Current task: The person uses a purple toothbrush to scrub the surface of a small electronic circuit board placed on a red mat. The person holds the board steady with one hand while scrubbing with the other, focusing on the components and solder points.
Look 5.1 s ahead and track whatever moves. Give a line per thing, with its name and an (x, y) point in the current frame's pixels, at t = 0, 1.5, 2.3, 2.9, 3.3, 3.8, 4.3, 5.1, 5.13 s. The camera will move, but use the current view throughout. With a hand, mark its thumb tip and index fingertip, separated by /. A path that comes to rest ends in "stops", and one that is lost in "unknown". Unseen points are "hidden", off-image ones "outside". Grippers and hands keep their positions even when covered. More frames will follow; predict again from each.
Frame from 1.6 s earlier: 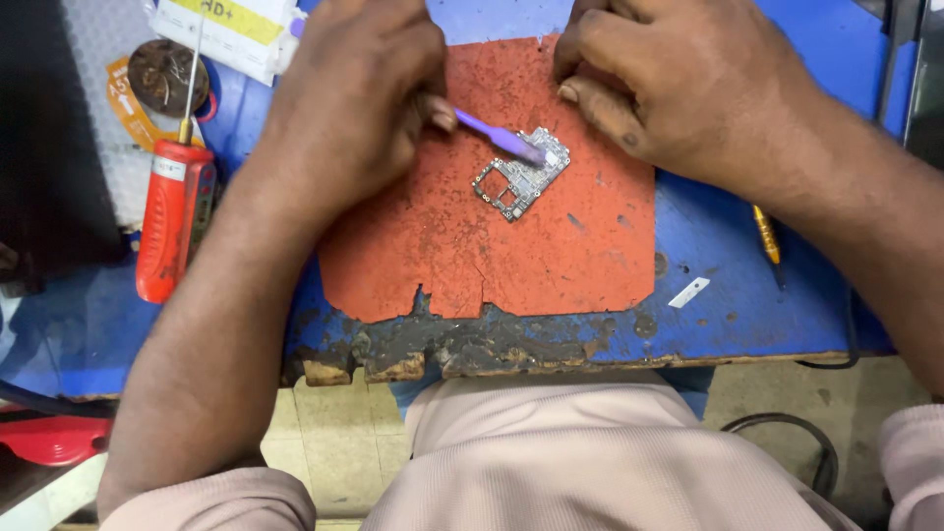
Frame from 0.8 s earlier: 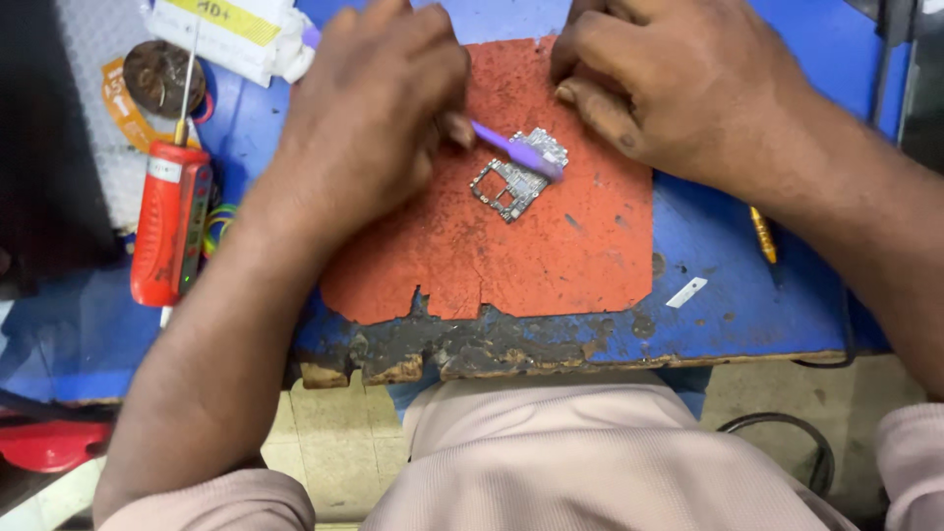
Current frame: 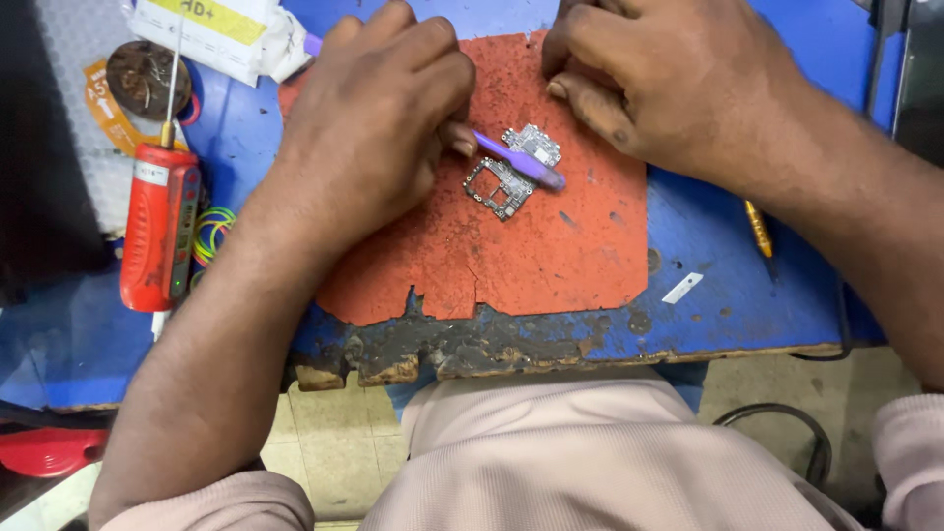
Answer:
purple toothbrush: (512, 156) (497, 135) (501, 123) (487, 142) (505, 172) (498, 170) (486, 157) (502, 141) (509, 147)
left hand: (448, 117)/(428, 117) (453, 110)/(426, 97) (452, 104)/(427, 93) (437, 114)/(417, 107) (443, 126)/(423, 113) (436, 135)/(424, 119) (440, 128)/(421, 109) (454, 111)/(438, 94) (463, 120)/(444, 103)

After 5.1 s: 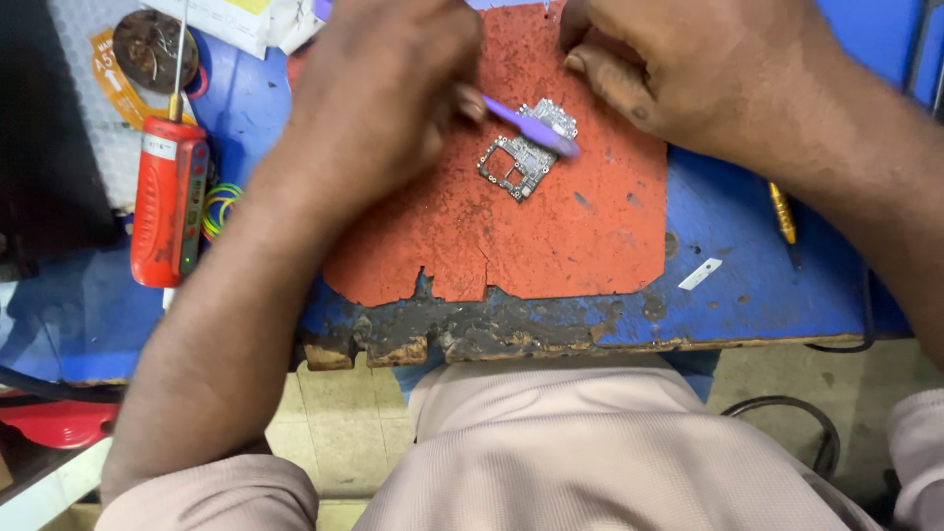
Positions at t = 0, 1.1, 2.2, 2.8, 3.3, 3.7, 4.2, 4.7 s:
purple toothbrush: (524, 122) (514, 93) (509, 81) (511, 95) (507, 91) (516, 118) (503, 115) (499, 153)
left hand: (476, 93)/(457, 74) (463, 66)/(443, 51) (459, 63)/(448, 52) (445, 68)/(447, 57) (456, 68)/(447, 49) (469, 83)/(451, 63) (456, 89)/(447, 61) (442, 116)/(422, 98)

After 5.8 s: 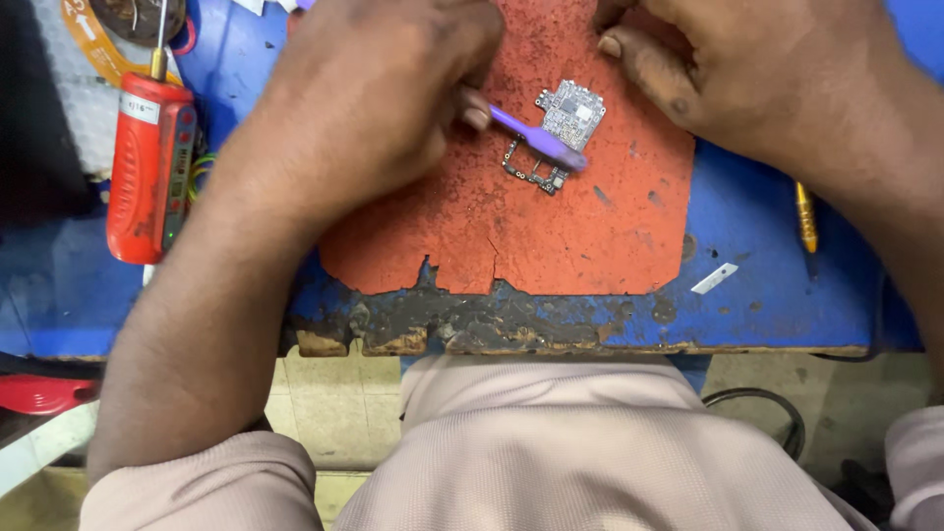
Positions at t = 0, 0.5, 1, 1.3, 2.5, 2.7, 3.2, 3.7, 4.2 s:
purple toothbrush: (529, 134) (537, 151) (518, 127) (536, 140) (548, 116) (536, 100) (560, 120) (546, 93) (539, 78)
left hand: (472, 97)/(448, 78) (476, 109)/(460, 88) (461, 88)/(446, 71) (474, 106)/(470, 79) (477, 88)/(471, 63) (477, 75)/(469, 52) (495, 88)/(479, 70) (481, 66)/(471, 55) (477, 59)/(472, 42)

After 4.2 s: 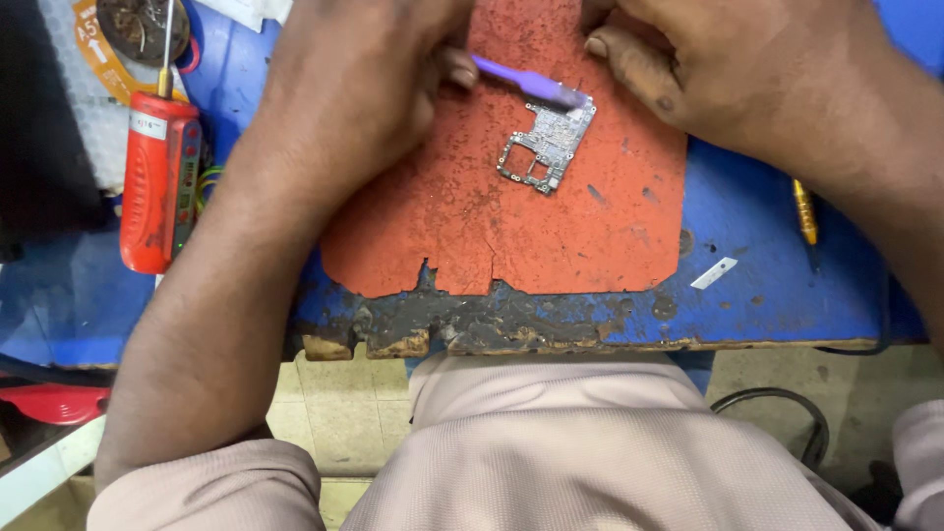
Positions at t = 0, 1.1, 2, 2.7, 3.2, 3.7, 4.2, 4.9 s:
purple toothbrush: (524, 78) (519, 109) (506, 116) (518, 151) (497, 126) (515, 144) (506, 125) (496, 120)
left hand: (462, 62)/(456, 46) (456, 83)/(441, 71) (462, 98)/(440, 75) (460, 119)/(450, 100) (446, 98)/(433, 81) (449, 106)/(439, 84) (432, 86)/(434, 67) (445, 93)/(437, 74)

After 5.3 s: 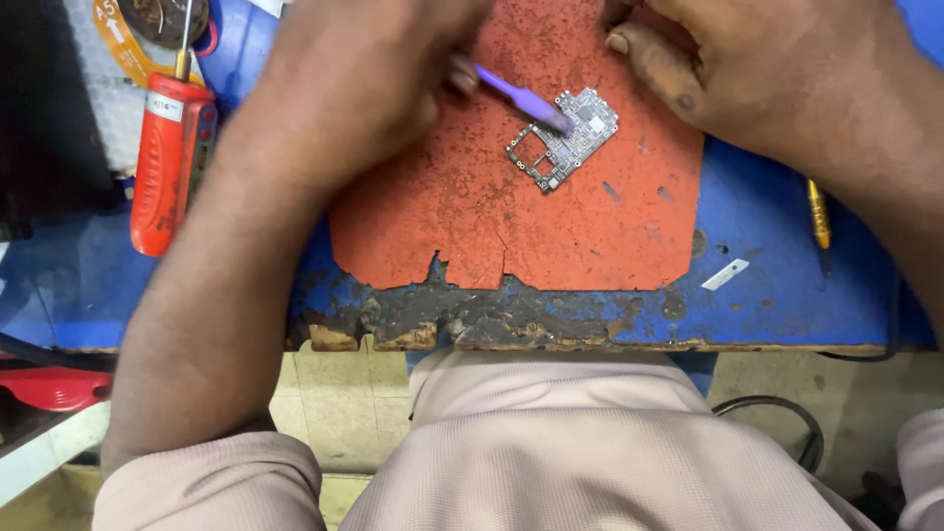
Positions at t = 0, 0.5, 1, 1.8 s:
purple toothbrush: (518, 96) (540, 113) (546, 116) (541, 91)
left hand: (460, 65)/(453, 47) (480, 80)/(474, 65) (476, 79)/(479, 55) (477, 58)/(485, 43)

